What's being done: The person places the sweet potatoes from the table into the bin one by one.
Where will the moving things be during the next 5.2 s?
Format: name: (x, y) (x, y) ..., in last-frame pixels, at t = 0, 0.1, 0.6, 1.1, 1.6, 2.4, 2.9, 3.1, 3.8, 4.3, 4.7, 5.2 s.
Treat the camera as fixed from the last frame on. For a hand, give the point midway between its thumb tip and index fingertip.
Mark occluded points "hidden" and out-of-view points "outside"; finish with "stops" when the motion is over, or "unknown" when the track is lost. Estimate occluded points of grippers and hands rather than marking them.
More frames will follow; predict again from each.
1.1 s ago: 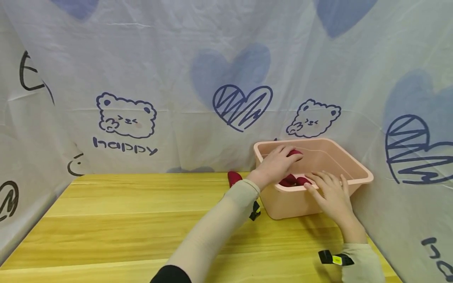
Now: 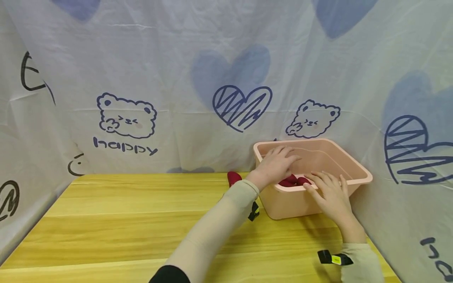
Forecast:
left hand: (291, 163) (290, 163) (290, 161) (288, 163) (276, 158) (250, 160) (245, 165) (244, 168) (243, 174) stops

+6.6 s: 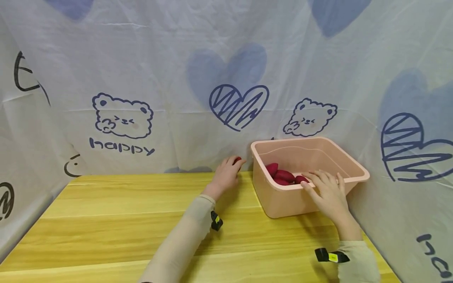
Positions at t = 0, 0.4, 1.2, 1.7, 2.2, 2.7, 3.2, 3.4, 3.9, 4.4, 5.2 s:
purple-red sweet potato: (236, 161) (238, 153) (243, 142) (253, 139) (265, 142) (276, 146) (284, 146) (286, 148) (290, 152) (288, 163) (286, 181)
left hand: (240, 165) (241, 157) (245, 147) (255, 145) (269, 150) (277, 152) (284, 153) (285, 154) (289, 158) unknown

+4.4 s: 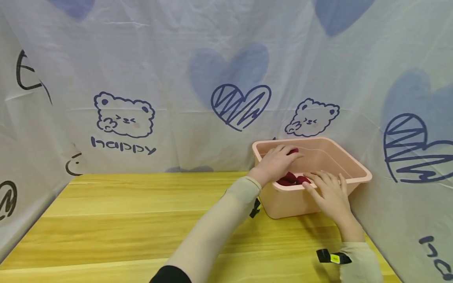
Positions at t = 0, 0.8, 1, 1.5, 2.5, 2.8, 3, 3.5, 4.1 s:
purple-red sweet potato: (290, 163) (287, 181) stops

